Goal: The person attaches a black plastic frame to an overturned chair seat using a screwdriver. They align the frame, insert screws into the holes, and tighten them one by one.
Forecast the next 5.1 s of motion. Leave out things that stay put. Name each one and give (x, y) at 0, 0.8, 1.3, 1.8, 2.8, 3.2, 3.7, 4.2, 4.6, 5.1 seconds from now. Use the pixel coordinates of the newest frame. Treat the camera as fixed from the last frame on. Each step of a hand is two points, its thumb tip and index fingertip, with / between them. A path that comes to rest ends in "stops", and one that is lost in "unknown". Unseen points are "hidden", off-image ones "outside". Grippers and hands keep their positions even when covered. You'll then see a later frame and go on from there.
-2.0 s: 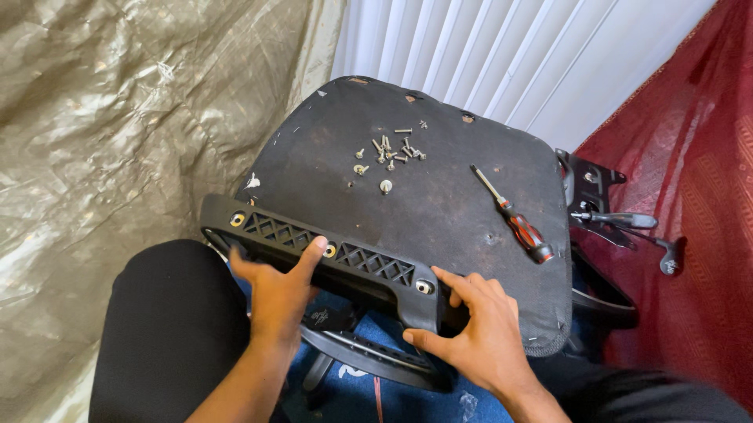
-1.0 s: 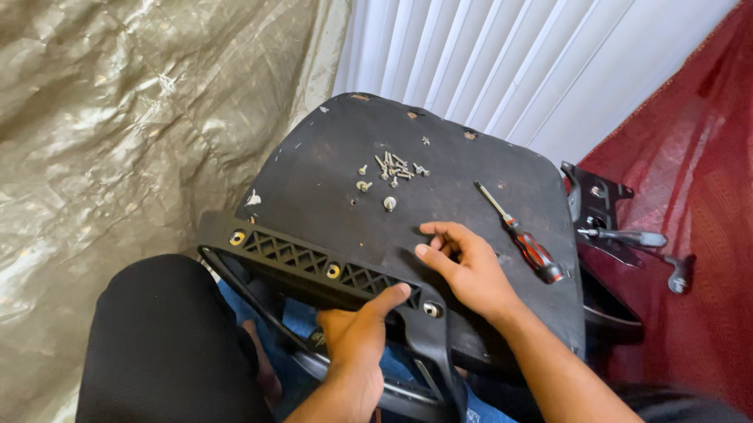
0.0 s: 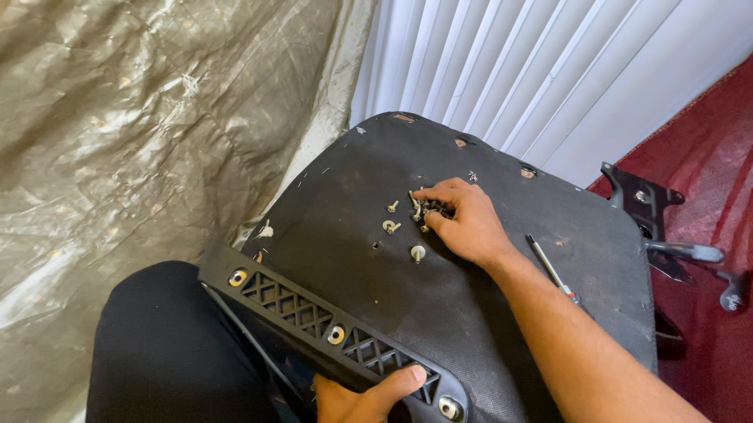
black plastic armrest frame: (334, 342) (343, 332) (349, 321) (349, 318) (342, 315) (341, 312) (336, 309) (332, 305) stops
red and black screwdriver: (569, 295) (569, 295) (569, 295) (569, 295) (556, 280) (570, 275) (576, 313) (544, 349) (528, 372) (514, 368)
small metal screw: hidden (412, 213) (422, 294) (458, 368) (445, 368) (445, 368) (445, 368) (437, 364) (434, 369) (431, 376)
left hand: (412, 367)/(360, 322) (419, 350)/(378, 328) (422, 332)/(366, 327) (425, 333)/(370, 327) (429, 331)/(354, 342) (429, 334)/(355, 342) (421, 326)/(360, 329) (416, 328)/(348, 335) (415, 324)/(346, 329) (416, 327)/(351, 328)
right hand: (430, 216)/(418, 193) (416, 217)/(415, 204) (431, 290)/(426, 285) (470, 361)/(460, 345) (558, 316)/(584, 276) (583, 292)/(601, 269) (611, 285)/(613, 233) (585, 320)/(593, 263) (543, 334)/(589, 264) (501, 317)/(548, 246)

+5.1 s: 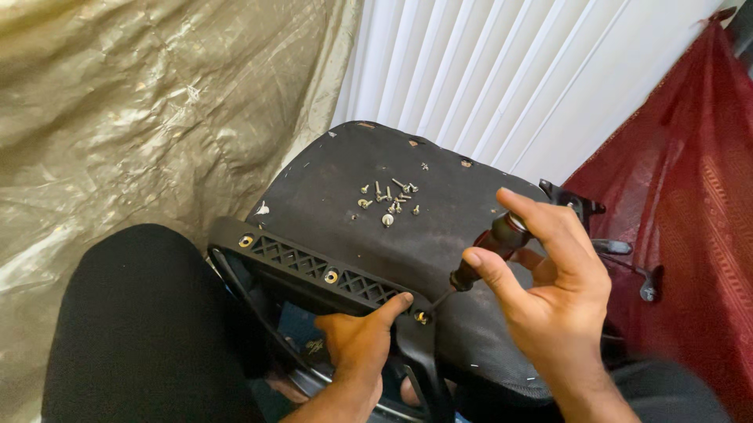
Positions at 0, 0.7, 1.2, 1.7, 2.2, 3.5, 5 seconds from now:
red and black screwdriver: (478, 262) (466, 272) (464, 284) (463, 286) (474, 262) (489, 257) (474, 260)
small metal screw: (421, 316) (419, 320) (420, 321) (422, 324) (431, 321) (437, 307) (436, 319)
left hand: (406, 292)/(349, 303) (400, 294)/(344, 307) (406, 298)/(345, 313) (405, 302)/(347, 313) (409, 303)/(363, 311) (412, 287)/(360, 295) (410, 299)/(353, 307)
right hand: (471, 251)/(500, 195) (480, 266)/(492, 210) (458, 267)/(476, 230) (457, 269)/(483, 228) (483, 250)/(490, 197) (508, 236)/(520, 188) (494, 249)/(494, 185)

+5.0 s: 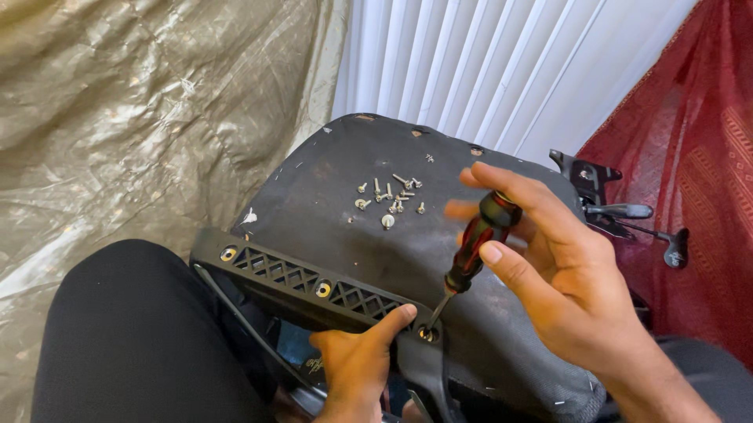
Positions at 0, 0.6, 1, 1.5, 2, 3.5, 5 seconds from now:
red and black screwdriver: (467, 262) (469, 250) (467, 249) (461, 264) (469, 267) (478, 237) (478, 237)
large black-handled screwdriver: (613, 210) (613, 210) (613, 210) (613, 210) (613, 210) (613, 210) (574, 188)
small metal screw: (426, 333) (421, 319) (417, 319) (416, 320) (415, 322) (424, 331) (424, 331)
right hand: (487, 250)/(483, 179) (497, 235)/(492, 167) (493, 233)/(492, 165) (471, 249)/(477, 189) (472, 241)/(495, 198) (555, 235)/(562, 228) (591, 193)/(670, 117)

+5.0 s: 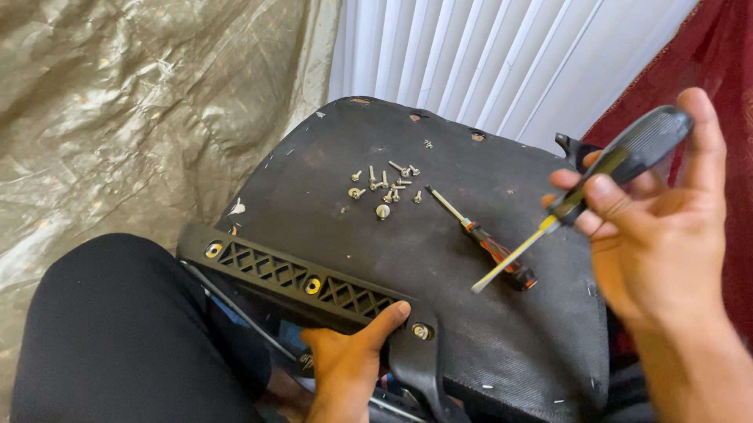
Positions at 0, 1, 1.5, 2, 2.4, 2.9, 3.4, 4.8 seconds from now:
large black-handled screwdriver: (585, 192) (465, 273) (461, 265) (450, 273) (457, 278) (466, 274) (465, 276) (477, 279)
right hand: (601, 194)/(693, 112) (460, 272)/(547, 158) (478, 239)/(519, 149) (489, 259)/(497, 160) (475, 268)/(493, 179) (478, 259)/(503, 181) (484, 261)/(494, 188) (482, 258)/(505, 184)

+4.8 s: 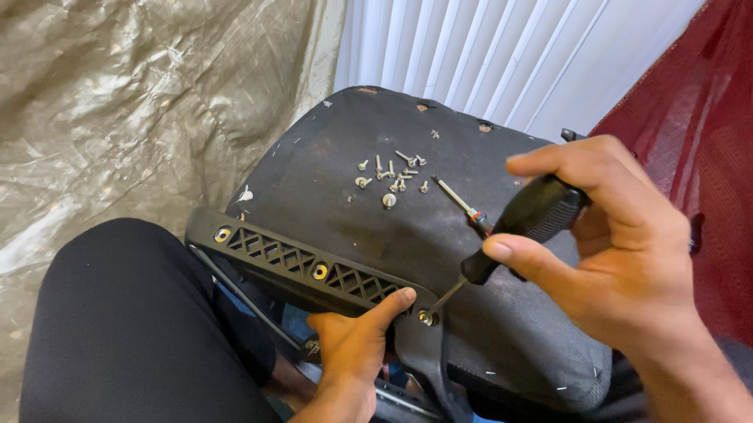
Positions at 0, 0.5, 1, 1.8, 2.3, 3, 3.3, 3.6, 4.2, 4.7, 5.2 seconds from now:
large black-handled screwdriver: (501, 240) (502, 250) (501, 240) (492, 230) (494, 233) (486, 238) (477, 244) (480, 244) (489, 237) stops
left hand: (406, 289)/(351, 304) (407, 289)/(356, 305) (408, 288)/(352, 298) (405, 286)/(348, 305) (408, 307)/(346, 309) (418, 335)/(408, 311) (433, 326)/(436, 308) (436, 319)/(432, 310) (430, 320)/(430, 314) (428, 317)/(430, 311) (435, 323)/(430, 316)
right hand: (496, 238)/(520, 165) (493, 239)/(522, 174) (513, 206)/(532, 148) (521, 220)/(533, 130) (513, 237)/(535, 137) (483, 249)/(533, 139) (481, 261)/(509, 160) (489, 254)/(510, 158) (493, 250)/(514, 156) (482, 248)/(515, 165) (509, 247)/(523, 145)

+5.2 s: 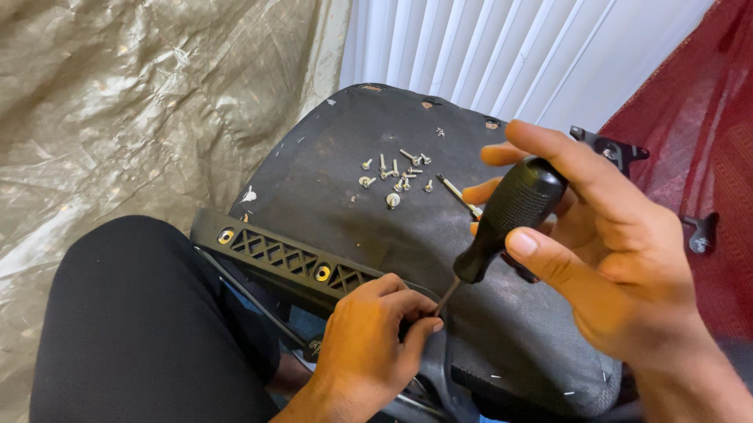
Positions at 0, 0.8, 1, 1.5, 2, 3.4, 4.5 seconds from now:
large black-handled screwdriver: (489, 236) (486, 232) (483, 236) (485, 230) (484, 235) (479, 235) (475, 230)
left hand: (436, 323)/(431, 315) (427, 326)/(428, 311) (426, 319)/(428, 310) (426, 314)/(429, 306) stops
right hand: (510, 247)/(523, 142) (507, 237)/(509, 134) (498, 237)/(499, 145) (498, 232)/(513, 128) (475, 236)/(503, 152) (487, 239)/(502, 151) (492, 220)/(509, 133)

